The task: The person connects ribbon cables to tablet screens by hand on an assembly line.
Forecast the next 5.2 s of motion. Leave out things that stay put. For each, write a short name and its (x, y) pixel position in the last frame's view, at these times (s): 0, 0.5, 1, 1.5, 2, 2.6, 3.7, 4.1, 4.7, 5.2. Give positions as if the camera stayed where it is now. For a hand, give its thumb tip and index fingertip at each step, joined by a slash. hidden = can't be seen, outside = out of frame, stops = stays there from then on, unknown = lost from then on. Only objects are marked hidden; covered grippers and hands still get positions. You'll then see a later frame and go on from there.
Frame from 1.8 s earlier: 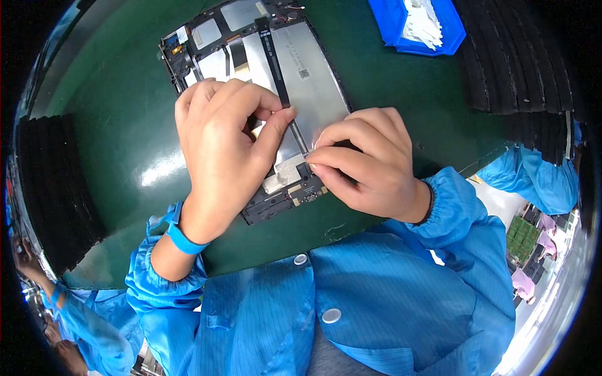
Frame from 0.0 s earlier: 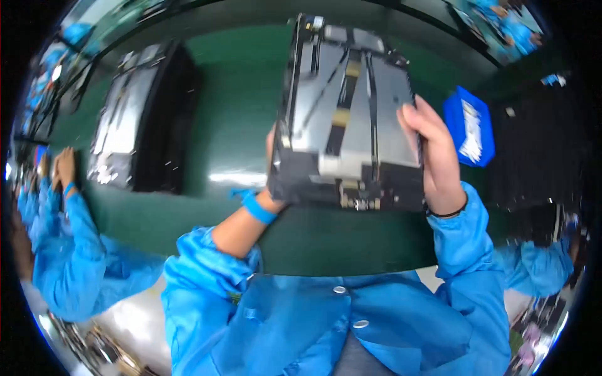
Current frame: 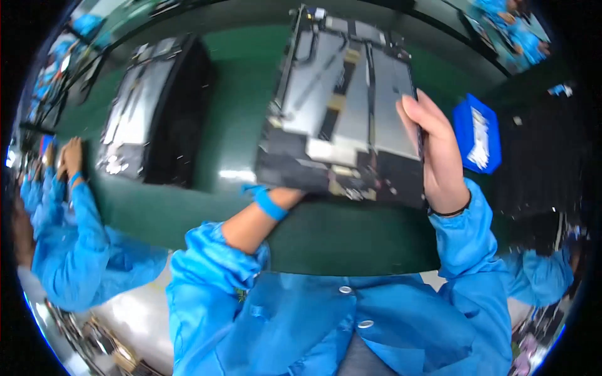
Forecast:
tablet screen assembly with ribbon cables: (344, 111) (120, 98) (128, 91) stops
left hand: (272, 122)/(290, 107) (296, 138)/(303, 116) (358, 157)/(357, 137) (375, 195)/(403, 180) (371, 202)/(405, 177) (377, 200)/(400, 177) (372, 196)/(393, 167) (372, 196)/(394, 170) stops
right hand: (408, 98)/(389, 81) (124, 76)/(151, 55) (293, 136)/(273, 95) (364, 216)/(362, 203) (363, 224)/(361, 211) (362, 224)/(361, 210) (366, 207)/(366, 177) (368, 205)/(364, 185) (370, 206)/(367, 185) (372, 206)/(368, 189)

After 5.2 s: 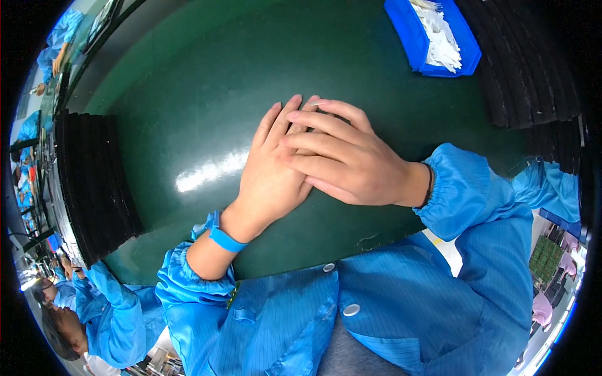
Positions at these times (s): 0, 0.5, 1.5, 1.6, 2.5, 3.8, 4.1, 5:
tablet screen assembly with ribbon cables: hidden hidden outside outside outside outside outside (312, 134)
left hand: (317, 160)/(330, 121) (316, 159)/(329, 120) (301, 142)/(302, 106) (302, 135)/(301, 99) (318, 155)/(325, 124) (326, 154)/(331, 124) (312, 137)/(303, 94) (301, 204)/(275, 160)
right hand: (311, 177)/(294, 161) (312, 173)/(293, 161) (286, 166)/(278, 148) (286, 153)/(285, 144) (305, 179)/(286, 158) outside unknown

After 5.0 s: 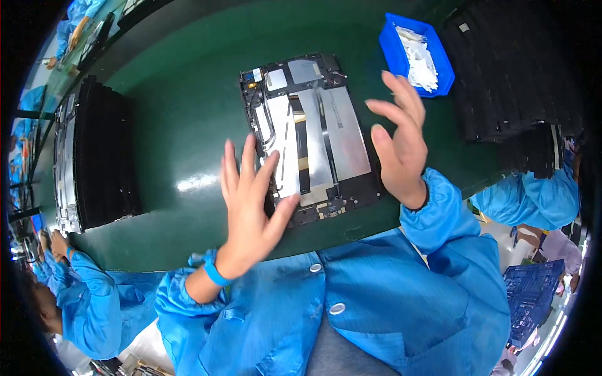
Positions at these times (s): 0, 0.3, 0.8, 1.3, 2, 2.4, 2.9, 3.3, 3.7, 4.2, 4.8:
left hand: (294, 197)/(276, 156) (291, 187)/(292, 192) (296, 221)/(308, 219) (299, 151)/(292, 149) (291, 142)/(289, 128) (322, 201)/(337, 195) (324, 217)/(343, 213) (331, 150)/(329, 148) (327, 149)/(318, 148) (322, 149)/(319, 148) (317, 150)/(312, 149)
right hand: (377, 128)/(367, 107) (341, 166)/(337, 155) (348, 117)/(354, 117) (375, 130)/(363, 121) (345, 154)/(348, 130) (343, 182)/(339, 174) (341, 171)/(345, 168) (439, 59)/(442, 61) (351, 196)/(348, 186) (348, 196)/(346, 188) (342, 196)/(341, 189)

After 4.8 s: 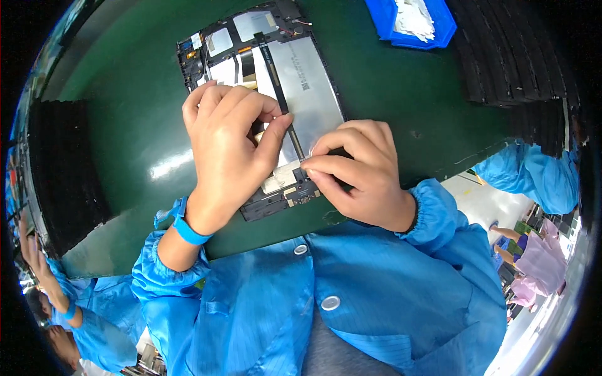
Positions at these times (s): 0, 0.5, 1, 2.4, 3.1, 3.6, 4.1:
tablet screen assembly with ribbon cables: (263, 108) (268, 107) (268, 109) (270, 109) (268, 102) (245, 78) (32, 181)
left hand: (280, 120)/(272, 120) (283, 119)/(275, 118) (284, 118)/(276, 116) (283, 117)/(277, 118) (212, 108)/(192, 82) (144, 90)/(177, 58) (197, 68)/(202, 60)
right hand: (316, 174)/(313, 166) (318, 174)/(316, 166) (318, 172)/(318, 166) (307, 206)/(307, 170) (324, 147)/(305, 105) (320, 38)/(317, 0) (23, 152)/(40, 98)

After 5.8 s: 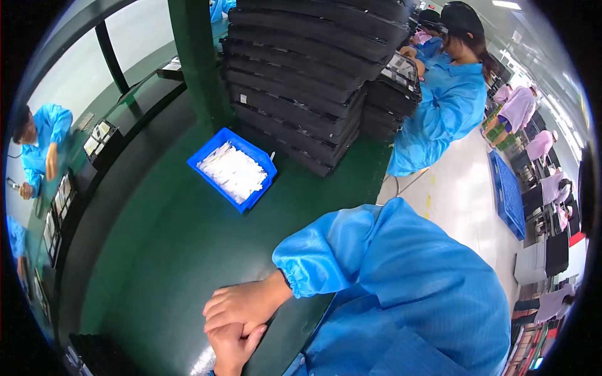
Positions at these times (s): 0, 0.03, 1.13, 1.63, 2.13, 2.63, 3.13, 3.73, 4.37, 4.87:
left hand: (262, 328)/(244, 331) (262, 328)/(244, 331) (276, 320)/(257, 323) stops
right hand: (243, 335)/(212, 331) (243, 335)/(212, 331) (251, 328)/(216, 323) (252, 325)/(216, 321) unknown

